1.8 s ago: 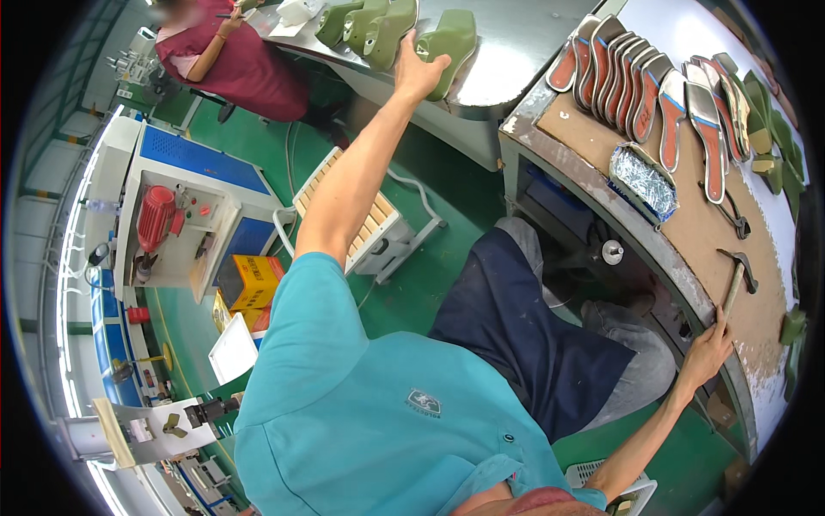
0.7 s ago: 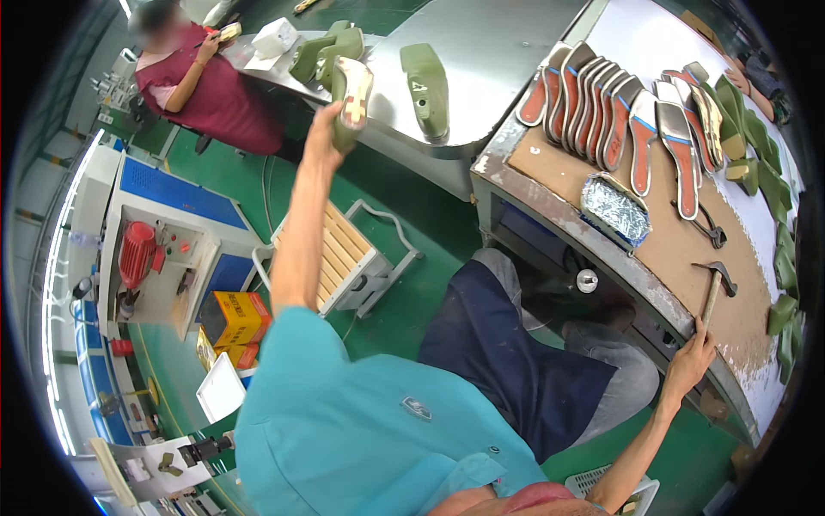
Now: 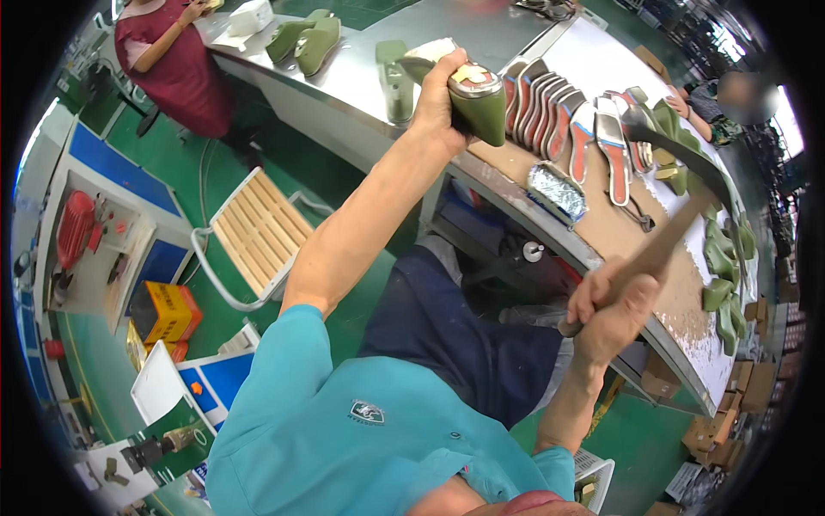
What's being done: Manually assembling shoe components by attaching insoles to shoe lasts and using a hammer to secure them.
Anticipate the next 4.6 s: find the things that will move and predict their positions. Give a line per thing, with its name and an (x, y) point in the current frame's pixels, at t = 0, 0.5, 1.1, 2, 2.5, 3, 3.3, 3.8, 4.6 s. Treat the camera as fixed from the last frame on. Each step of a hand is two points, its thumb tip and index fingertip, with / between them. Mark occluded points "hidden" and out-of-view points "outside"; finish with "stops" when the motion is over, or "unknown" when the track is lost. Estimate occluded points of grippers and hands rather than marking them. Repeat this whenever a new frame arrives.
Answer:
wooden-handled hammer: (670, 232) (741, 363) (672, 244) (657, 275) (657, 271) (658, 276) (653, 275) (652, 269) (661, 279)
green shoe last: (394, 80) (394, 80) (394, 80) (394, 80) (394, 80) (386, 53) (393, 38) (379, 43) (379, 43)
green shoe last: (462, 93) (499, 105) (498, 93) (343, 42) (368, 57) (348, 48) (336, 50) (332, 34) (332, 34)
orange and gray insole: (511, 93) (511, 93) (511, 93) (511, 93) (511, 93) (511, 93) (511, 93) (516, 64) (520, 96)
left hand: (461, 50)/(473, 70) (503, 71)/(513, 84) (532, 93)/(518, 90) (361, 65)/(322, 40) (378, 74)/(367, 67) (363, 66)/(330, 59) (394, 56)/(375, 36) (471, 72)/(464, 62) (463, 115)/(453, 98)
right hand: (666, 292)/(670, 242) (699, 325)/(665, 306) (649, 294)/(613, 275) (655, 297)/(664, 292) (646, 293)/(651, 286) (645, 295)/(651, 288) (643, 292)/(649, 286) (641, 293)/(648, 290) (654, 311)/(659, 300)

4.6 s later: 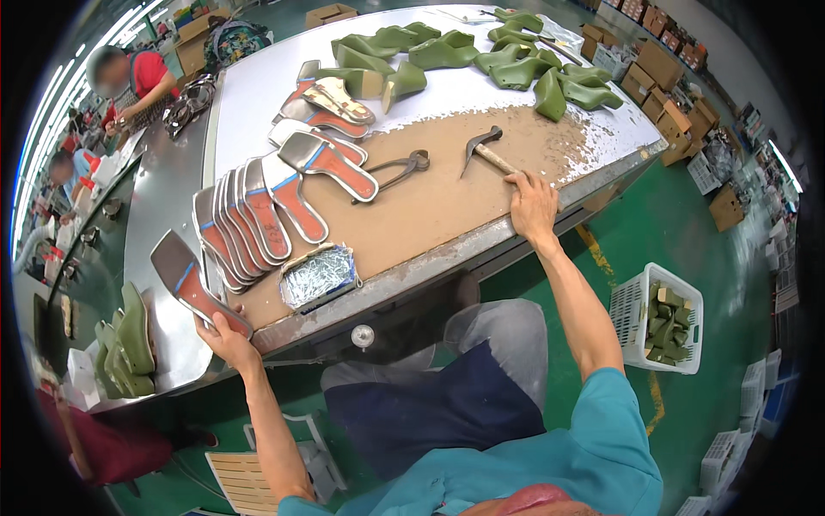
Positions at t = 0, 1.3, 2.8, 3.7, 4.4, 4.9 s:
wooden-handled hammer: (492, 157) (544, 174) (637, 134) stops
orange and gray insole: (196, 286) (245, 301) (481, 122) (471, 110) (431, 1) (439, 30)
green shoe last: (586, 76) (586, 76) (555, 73) (479, 44) stops
green shoe last with tan toe: (590, 95) (590, 95) (575, 137) (592, 137) stops
green shoe last with tan toe: hidden (584, 83) (584, 83) (567, 88) (521, 72) (537, 90)
green shoe last with tan toe: (518, 74) (518, 74) (518, 74) (518, 74) (518, 74) (511, 109)
green shoe last with tan toe: (500, 58) (500, 58) (500, 58) (500, 58) (500, 58) (488, 86)
green shoe last with tan toe: hidden (543, 61) (543, 61) (543, 61) (543, 61) (537, 94)
green shoe last with tan toe: hidden (509, 69) (509, 69) (509, 69) (509, 69) (509, 94)
green shoe last: hidden (511, 46) (511, 46) (511, 46) (495, 58) (451, 71)
green shoe last: hidden (505, 34) (505, 34) (505, 34) (488, 41) (461, 53)
green shoe last: (442, 54) (442, 54) (442, 54) (442, 54) (442, 54) (436, 72)
green shoe last: hidden (407, 40) (407, 40) (407, 40) (424, 32) (402, 30)
left hand: (214, 313)/(199, 306) (272, 336)/(251, 346) (490, 162)/(466, 167) (477, 134)/(470, 143) (413, 19)/(403, 24) (415, 47)/(405, 54)
right hand: (518, 193)/(510, 181) (576, 216)/(563, 208) (563, 107)/(565, 115) (560, 79)/(561, 75) (497, 34)/(501, 35) (475, 50)/(472, 51)

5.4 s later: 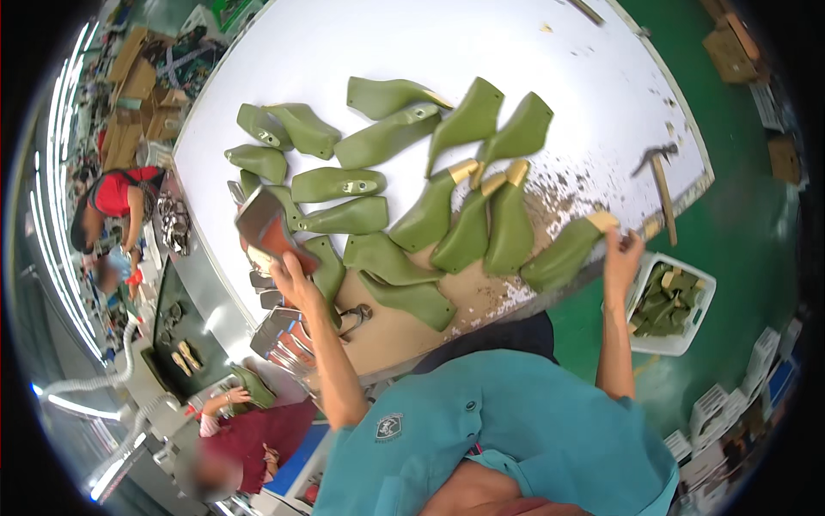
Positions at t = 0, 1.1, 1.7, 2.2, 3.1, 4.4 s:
orange and gray insole: (273, 236) (334, 377) (321, 378) (327, 398) (351, 405) (332, 415)
green shoe last: (412, 301) (412, 301) (412, 301) (412, 301) (412, 301) (364, 383)
green shoe last with tan toe: (567, 252) (478, 291) stops
left hand: (286, 254)/(291, 260) (348, 393)/(350, 385) (336, 393)/(333, 385) (338, 407)/(339, 396) (358, 413)/(354, 403) (339, 420)/(330, 397)
right hand: (610, 230)/(625, 232) (509, 285)/(511, 274) (523, 280)/(523, 268) (537, 255)/(544, 239) (528, 271)/(537, 258) (341, 410)/(340, 394)

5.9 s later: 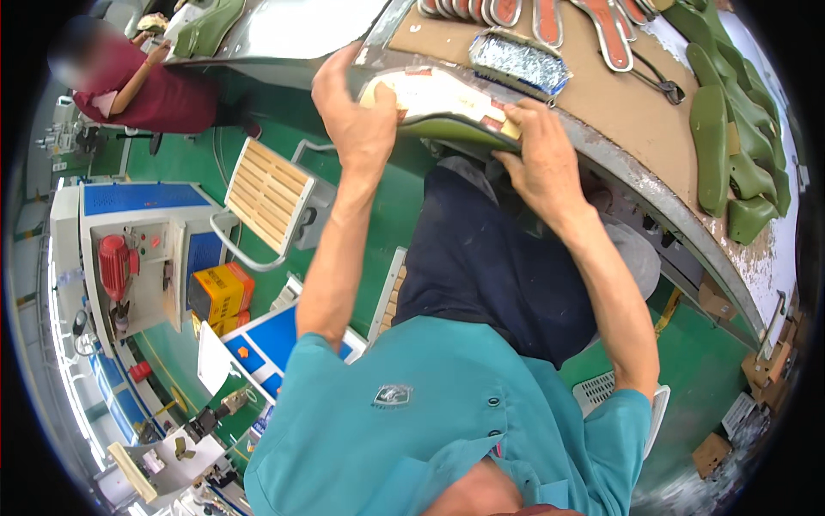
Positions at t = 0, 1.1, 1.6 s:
orange and gray insole: (441, 97) (476, 111) (476, 111)
left hand: (381, 80)/(354, 47) (469, 19)/(468, 21) (429, 53)/(417, 33)
right hand: (503, 153)/(512, 109) (756, 294)/(766, 306) (771, 320)/(780, 340)

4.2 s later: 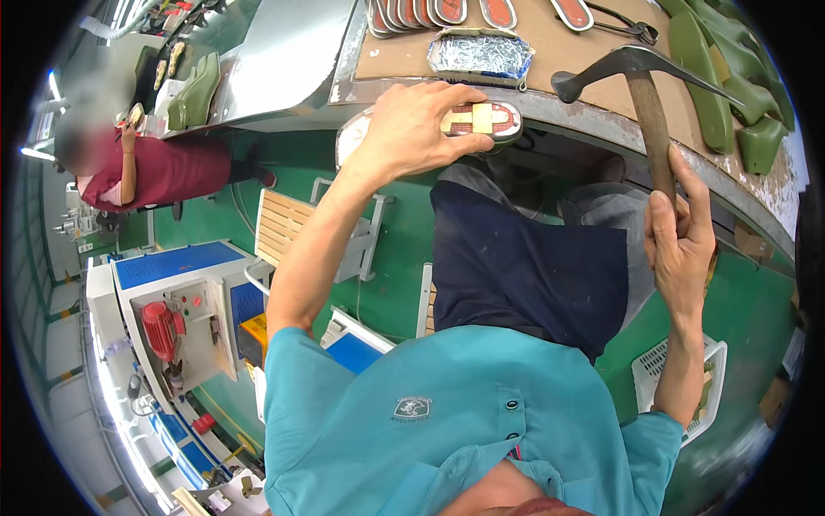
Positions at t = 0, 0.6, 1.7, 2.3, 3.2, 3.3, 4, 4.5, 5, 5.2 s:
wooden-handled hammer: (648, 116) (611, 107) hidden (551, 138) (578, 98) (604, 81) (653, 81) (658, 80) (655, 103) (655, 103)
green shoe last: (436, 137) (430, 140) (435, 145) (434, 143) (437, 145) (436, 144) (272, 60) (289, 44) (264, 58) (264, 58)
left hand: (487, 146)/(478, 100) (488, 146)/(473, 103) (489, 148)/(466, 105) (493, 154)/(462, 116) (487, 151)/(464, 91) (484, 152)/(463, 103) (287, 72)/(264, 78) (300, 51)/(275, 48) (343, 13)/outside (508, 5)/outside
right hand: (654, 200)/(665, 154) (641, 200)/(645, 150) (743, 231)/(772, 164) (570, 202)/(580, 168) (601, 168)/(603, 121) (635, 149)/(630, 101) (672, 138)/(673, 103) (679, 138)/(680, 104) (714, 102)/(740, 93) (701, 110)/(724, 82)

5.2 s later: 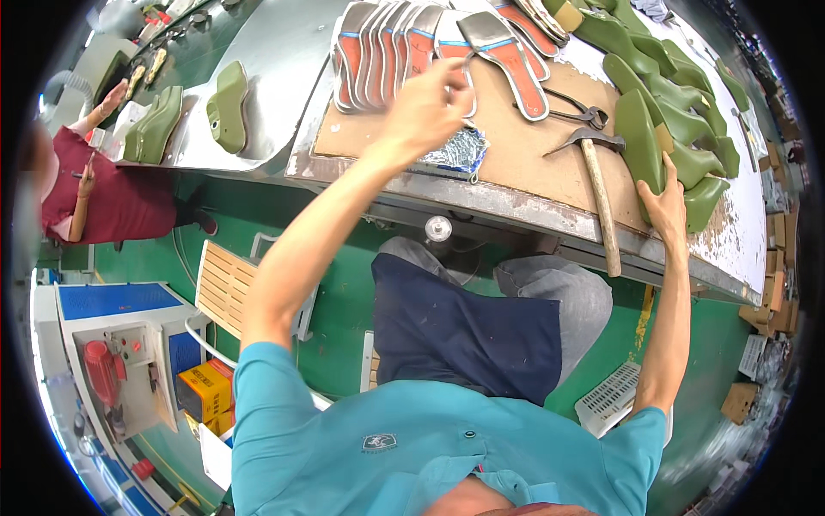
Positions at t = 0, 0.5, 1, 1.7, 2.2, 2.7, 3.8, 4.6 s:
wooden-handled hammer: (597, 187) (597, 187) (597, 187) (597, 187) (597, 187) (597, 187) (589, 171) (584, 188)
orange and gray insole: (505, 61) (524, 28) (541, 139) (370, 170) (382, 216) stops
green shoe last: (639, 148) (651, 184) (635, 147) (389, 218) (387, 245) (380, 245) (371, 246) (378, 240)
left hand: (473, 93)/(461, 67) (517, 71)/(467, 38) (541, 149)/(543, 111) (278, 155)/(279, 118) (347, 160)/(348, 133) (448, 135)/(441, 125) (444, 202)/(440, 192) (449, 217)/(444, 207)
right hand: (640, 183)/(666, 153) (645, 208)/(660, 201) (600, 206)/(627, 179) (465, 216)/(470, 164) (438, 237)/(424, 201) (441, 236)/(434, 200) (582, 199)/(592, 163) (599, 251)/(601, 211)

